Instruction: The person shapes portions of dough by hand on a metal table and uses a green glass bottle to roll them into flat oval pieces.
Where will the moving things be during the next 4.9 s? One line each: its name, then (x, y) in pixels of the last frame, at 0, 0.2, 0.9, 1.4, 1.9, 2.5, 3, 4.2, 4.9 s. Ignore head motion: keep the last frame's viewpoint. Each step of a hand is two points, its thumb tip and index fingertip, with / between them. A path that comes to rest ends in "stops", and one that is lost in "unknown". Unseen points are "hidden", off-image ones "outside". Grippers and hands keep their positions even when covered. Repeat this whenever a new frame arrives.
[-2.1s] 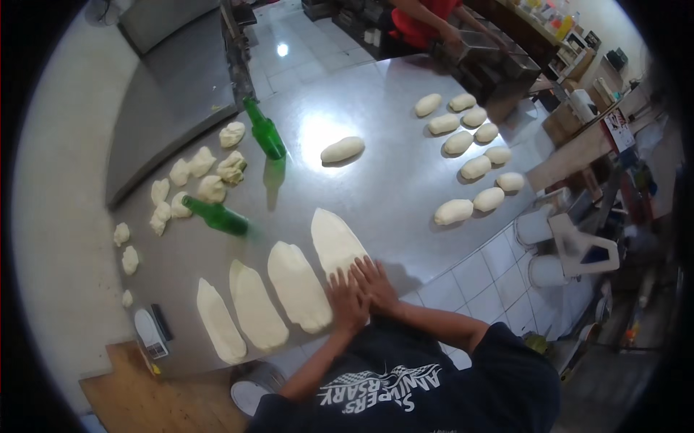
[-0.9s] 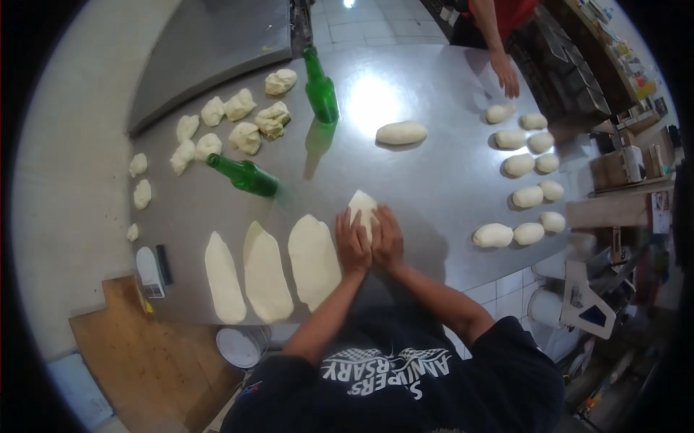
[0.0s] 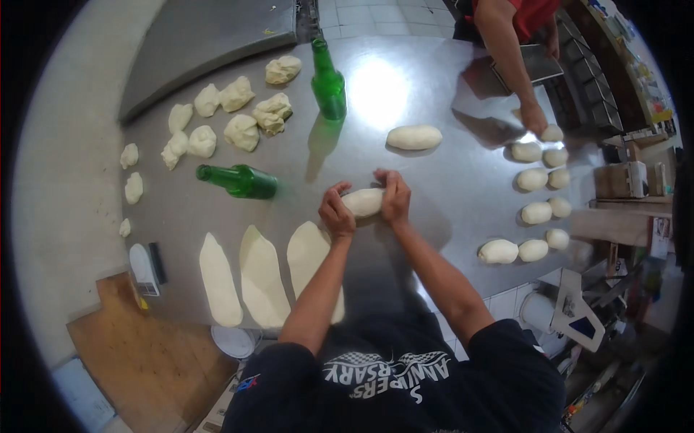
pale dough piece: (364, 202) (364, 198) (507, 223) (498, 224) stops
pale dough piece: (309, 260) (309, 260) (309, 260) (313, 259) (325, 257) (318, 250) (318, 240) (360, 222) (495, 188)
left hand: (334, 188)/(348, 183) (346, 177)/(359, 182) (508, 221)/(499, 196) (335, 298)/(324, 271) (324, 308)/(324, 293) (315, 266)/(308, 247) (297, 233)/(300, 223) (350, 199)/(350, 204) (420, 216)/(413, 195)
right hand: (388, 174)/(376, 177) (375, 175)/(369, 185) (527, 209)/(520, 194) (385, 276)/(389, 259) (342, 316)/(332, 297) (337, 261)/(338, 246) (338, 225)/(337, 212) (367, 194)/(361, 210) (499, 194)/(512, 182)

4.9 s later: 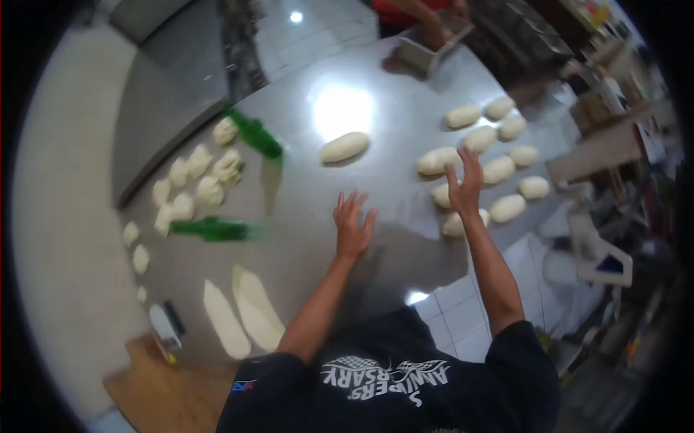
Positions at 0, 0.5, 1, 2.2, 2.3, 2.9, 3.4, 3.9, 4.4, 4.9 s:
pale dough piece: (257, 309) (259, 301) (262, 292) (254, 275) (253, 272) (252, 255) (251, 250) (318, 243) (437, 117) (438, 125)
left hand: (375, 214)/(364, 197) (288, 349)/(271, 328) (274, 329)/(270, 318) (251, 287)/(245, 277) (250, 278)/(246, 270) (239, 251)/(240, 249) (233, 247)/(240, 246) (300, 233)/(304, 231) (429, 110)/(411, 101) (299, 304)/(290, 295)
right hand: (448, 167)/(458, 151) (296, 342)/(281, 323) (287, 330)/(280, 314) (261, 279)/(261, 270) (254, 274)/(253, 264) (252, 241)/(255, 242) (242, 234)/(247, 243) (314, 216)/(315, 230) (453, 99)/(454, 96) (330, 290)/(328, 267)

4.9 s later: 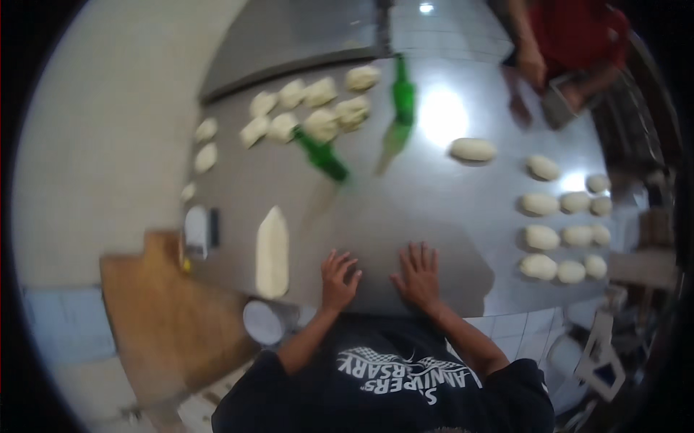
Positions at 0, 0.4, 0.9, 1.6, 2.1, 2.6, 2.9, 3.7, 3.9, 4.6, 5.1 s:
pale dough piece: (272, 253) (276, 253) (278, 247) (273, 237) (274, 227) (277, 215) (278, 209) (397, 213) (472, 173) stops
green glass bottle: (322, 156) (322, 156) (322, 156) (322, 156) (322, 156) (322, 156) (322, 156) (322, 156) (322, 156) (320, 154) (248, 266)
left hand: (358, 274)/(353, 261) (286, 306)/(276, 280) (283, 291)/(283, 278) (276, 262)/(279, 248) (273, 236)/(278, 229) (274, 209)/(278, 204) (260, 196)/(270, 193) (384, 195)/(391, 195) (463, 159)/(464, 148) (344, 156)/(318, 148) (273, 261)/(254, 255)
right hand: (395, 272)/(404, 250) (291, 305)/(287, 281) (287, 291)/(282, 276) (281, 259)/(283, 248) (284, 233)/(286, 225) (284, 208)/(287, 201) (296, 189)/(295, 188) (411, 192)/(407, 202) (495, 157)/(486, 152) (373, 173)/(374, 156) (300, 202)/(293, 187)

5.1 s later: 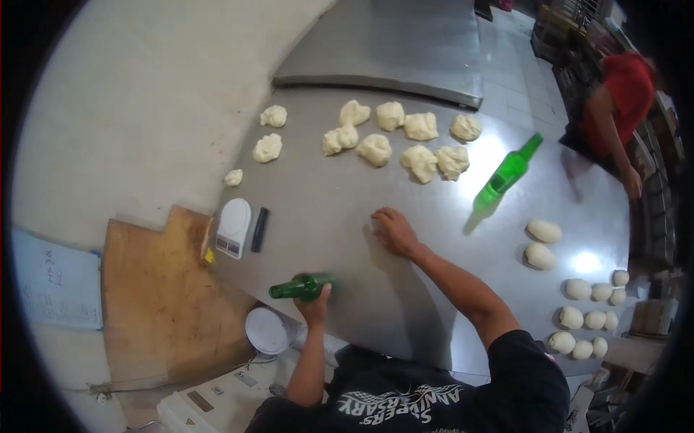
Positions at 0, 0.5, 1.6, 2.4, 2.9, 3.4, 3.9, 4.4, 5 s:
green glass bottle: (304, 287) (264, 298) (275, 312) (381, 313) (406, 268) (420, 233) (388, 326) (391, 320) (425, 258)
pale dough piece: (339, 139) (338, 142) (385, 290) (375, 301) (381, 293) (385, 282) (384, 288) (385, 290) (383, 297)
left hand: (328, 286)/(306, 273) (294, 305)/(276, 287) (303, 325)/(291, 302) (374, 317)/(384, 295) (396, 236)/(387, 241) (408, 217)/(396, 214) (378, 321)/(378, 298) (373, 324)/(380, 305) (410, 252)/(404, 241)
right hand: (376, 233)/(374, 215) (336, 153)/(348, 126) (405, 289)/(402, 271) (382, 318)/(388, 306) (413, 242)/(413, 248) (417, 217)/(419, 222) (380, 330)/(393, 308) (388, 331)/(402, 311) (419, 255)/(423, 244)

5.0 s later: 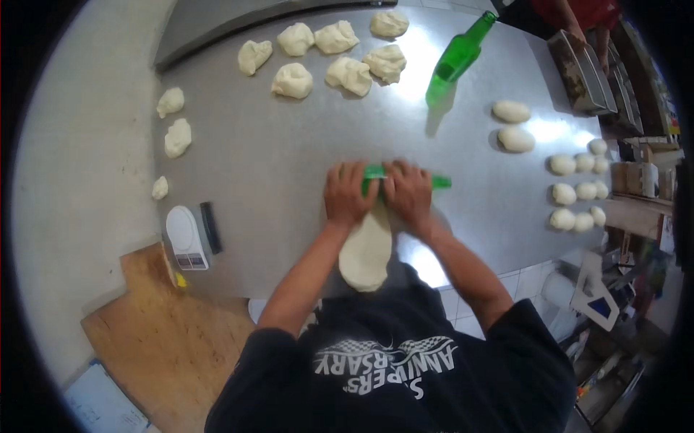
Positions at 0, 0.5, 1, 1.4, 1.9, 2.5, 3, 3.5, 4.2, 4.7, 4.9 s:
green glass bottle: (396, 179) (400, 259) (368, 250) (360, 195) (342, 138) (309, 297) (294, 298) (302, 297) (445, 246) (438, 188) (437, 198)
pale dough piece: (292, 80) (292, 80) (292, 80) (292, 80) (292, 80) (301, 75) (367, 142) (428, 231) (426, 255) (416, 227) (428, 232)
left hand: (375, 177)/(363, 167) (387, 269)/(377, 243) (349, 267)/(344, 250) (335, 196)/(322, 188) (334, 166)/(315, 146) (327, 309)/(317, 302) (310, 315)/(305, 302) (311, 317)/(313, 295) (427, 261)/(427, 229) (420, 171)/(408, 170) (432, 209)/(423, 194)
right hand: (386, 177)/(385, 162) (394, 269)/(398, 243) (374, 266)/(370, 241) (351, 197)/(350, 184) (357, 67)/(353, 68) (302, 77)/(289, 74) (384, 142)/(367, 131) (437, 235)/(442, 208) (448, 252)/(452, 240) (432, 168)/(432, 173) (439, 200)/(437, 189)

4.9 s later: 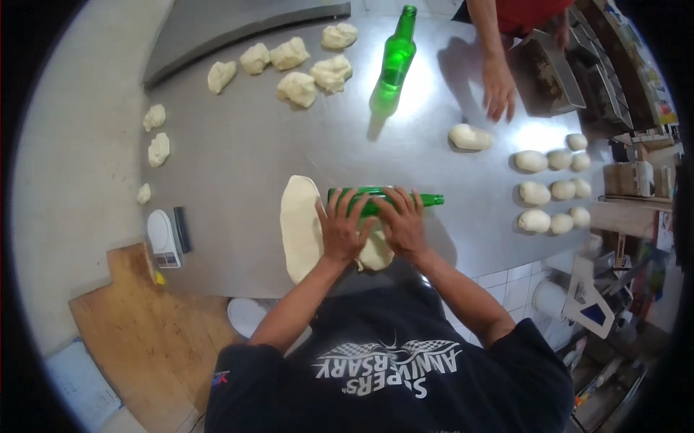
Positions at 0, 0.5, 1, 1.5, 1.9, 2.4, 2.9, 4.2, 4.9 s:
green glass bottle: (380, 201) (390, 196) (388, 283) (392, 160) (400, 214) (384, 261) (371, 145) (311, 295) (443, 240)
pale dough piece: (372, 236) (367, 228) stops
pale dough piece: (296, 89) (296, 89) (296, 89) (296, 89) (296, 89) (296, 89) (296, 89) (416, 189) (428, 242)
left hand: (373, 212)/(362, 197) (373, 172)/(357, 163) (366, 301)/(365, 284) (375, 134)/(359, 139) (374, 197)/(356, 178) (363, 286)/(361, 264) (361, 165)/(343, 140) (322, 318)/(321, 301) (429, 253)/(424, 225)
right hand: (382, 203)/(380, 192) (385, 188)/(386, 181) (387, 301)/(387, 267) (379, 147)/(383, 144) (387, 212)/(392, 198) (392, 276)/(386, 245) (362, 104)/(360, 107) (447, 167)/(412, 161) (449, 246)/(457, 231)

